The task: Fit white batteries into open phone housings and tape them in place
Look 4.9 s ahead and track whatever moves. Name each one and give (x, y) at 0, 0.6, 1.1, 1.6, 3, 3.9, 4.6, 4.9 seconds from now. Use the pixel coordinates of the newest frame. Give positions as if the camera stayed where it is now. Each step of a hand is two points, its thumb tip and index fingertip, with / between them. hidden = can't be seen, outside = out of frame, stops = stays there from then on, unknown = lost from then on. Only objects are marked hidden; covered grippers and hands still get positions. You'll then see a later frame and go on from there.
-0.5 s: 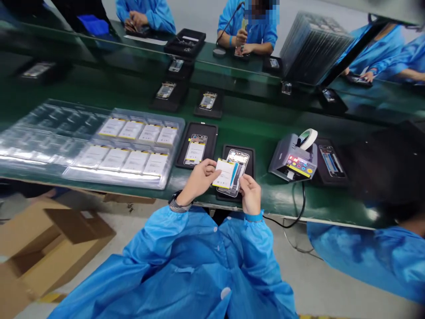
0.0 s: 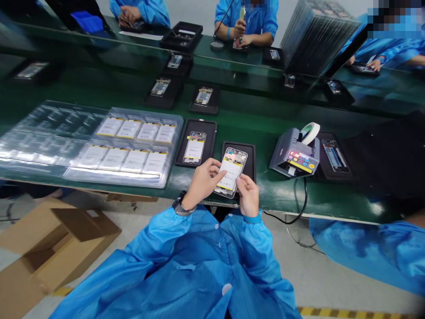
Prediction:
white battery: (229, 175) (226, 183) (220, 194) (223, 199) (222, 192) (224, 187) (230, 173) (229, 173)
open phone housing: (231, 172) (227, 180) (222, 188) (225, 193) (223, 190) (225, 184) (230, 170) (229, 170)
small piece of tape: hidden hidden (292, 170) (292, 170) (292, 170) (291, 172) (240, 189) (233, 186)
left hand: (226, 172)/(221, 169) (228, 179)/(223, 173) (228, 182)/(227, 180) (228, 189)/(228, 187) (229, 179)/(228, 181) (228, 182)/(227, 174) (231, 171)/(227, 164) (230, 170)/(226, 162)
right hand: (237, 179)/(235, 174) (233, 187)/(233, 182) (228, 194)/(228, 191) (232, 189)/(232, 191) (284, 174)/(281, 180) (293, 170)/(294, 179) (241, 190)/(241, 194) (234, 187)/(234, 191)

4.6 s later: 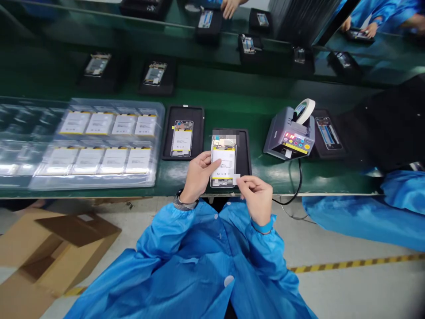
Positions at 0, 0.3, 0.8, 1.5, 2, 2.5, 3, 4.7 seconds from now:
white battery: (224, 164) (223, 164) (222, 161) (223, 161) (222, 161) (224, 163) (227, 164) (230, 118)
open phone housing: (224, 160) (223, 161) (222, 159) (223, 158) (222, 158) (223, 160) (228, 160) (231, 115)
black tray: (231, 158) (231, 158) (231, 158) (231, 158) (231, 158) (231, 158) (231, 158) (229, 113)
small piece of tape: (236, 179) (228, 177) (228, 177) (228, 176) (227, 175) (228, 178) hidden hidden
left hand: (225, 162)/(220, 154) (223, 160)/(219, 152) (222, 159)/(218, 151) (223, 159)/(218, 150) (223, 159)/(218, 150) (222, 161)/(218, 152) (227, 161)/(223, 152) (228, 127)/(223, 116)
right hand: (237, 180)/(237, 184) (230, 178)/(230, 182) (229, 178)/(230, 180) (229, 177)/(230, 180) (228, 177)/(230, 179) (228, 179)/(242, 172) (229, 170)/(232, 170) (353, 200)/(345, 194)

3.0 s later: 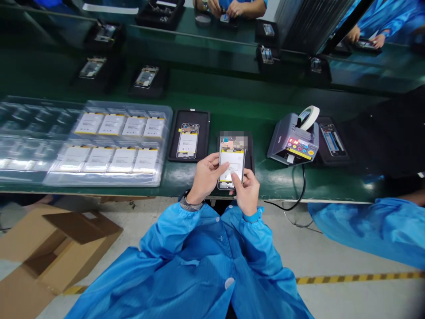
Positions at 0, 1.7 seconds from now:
white battery: (231, 167) (234, 122)
open phone housing: (232, 163) (235, 119)
black tray: (236, 161) (235, 117)
left hand: (231, 164)/(227, 155) (232, 130)/(227, 120)
right hand: (233, 172)/(236, 172) (357, 206)/(349, 201)

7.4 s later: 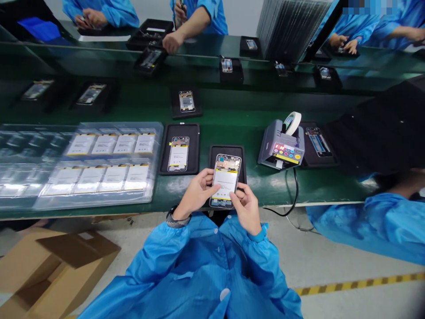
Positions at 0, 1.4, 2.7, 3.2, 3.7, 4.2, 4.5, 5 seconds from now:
white battery: (224, 184) (218, 205) (218, 205) (217, 204) (220, 204) stops
open phone housing: (225, 181) (220, 199) (219, 200) (217, 199) (222, 198) stops
left hand: (225, 186)/(220, 176) (224, 191)/(222, 190) (220, 187)/(223, 185) (220, 190)/(219, 190) (223, 197)/(224, 197) (221, 195)/(221, 196) (222, 196)/(222, 197) (225, 195)/(223, 196)
right hand: (232, 192)/(233, 187) (227, 196)/(227, 193) (227, 199)/(227, 184) (224, 199)/(224, 186) (226, 198)/(224, 195) (226, 198)/(223, 187) (225, 199)/(223, 190) (226, 196)/(225, 194)

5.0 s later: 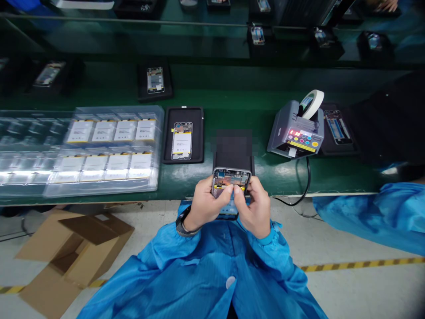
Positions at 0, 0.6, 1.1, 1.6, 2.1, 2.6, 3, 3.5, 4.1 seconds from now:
white battery: (229, 198) (222, 181) (226, 184) (224, 168) (222, 164) stops
open phone housing: (230, 191) (222, 179) (226, 181) (224, 166) (222, 160) stops
small piece of tape: (292, 152) (292, 152) (294, 154) (283, 163) (227, 178) stops
left hand: (233, 186)/(231, 187) (229, 167)/(225, 167) (228, 175)/(228, 170) (226, 160)/(225, 154) (221, 152)/(221, 146) stops
right hand: (235, 187)/(233, 185) (299, 151)/(298, 161) (295, 152)/(297, 161) (282, 162)/(281, 167) (230, 179)/(231, 183) (228, 179)/(229, 183) (229, 179)/(231, 182) (229, 178)/(231, 183) (225, 179)/(237, 165)

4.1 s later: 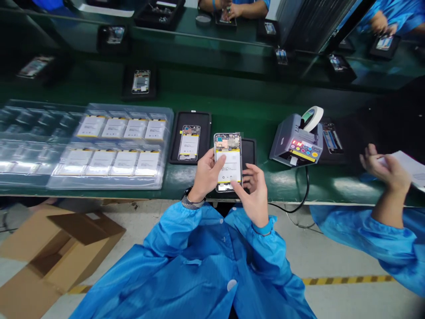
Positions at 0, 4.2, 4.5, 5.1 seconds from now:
white battery: (228, 166) (205, 89) stops
open phone housing: (228, 162) (205, 87) stops
white battery: hidden hidden (92, 125) (82, 112)
open phone housing: hidden (247, 178) (237, 173) (239, 172)
black tray: hidden (252, 171) (243, 167) (241, 166)
left hand: (230, 156)/(227, 149) (105, 120)/(81, 126) (96, 97)/(76, 129) (74, 84)/(76, 110)
right hand: (232, 180)/(243, 169) (243, 202)/(249, 195) (251, 198)/(250, 202) (249, 175)/(249, 174)

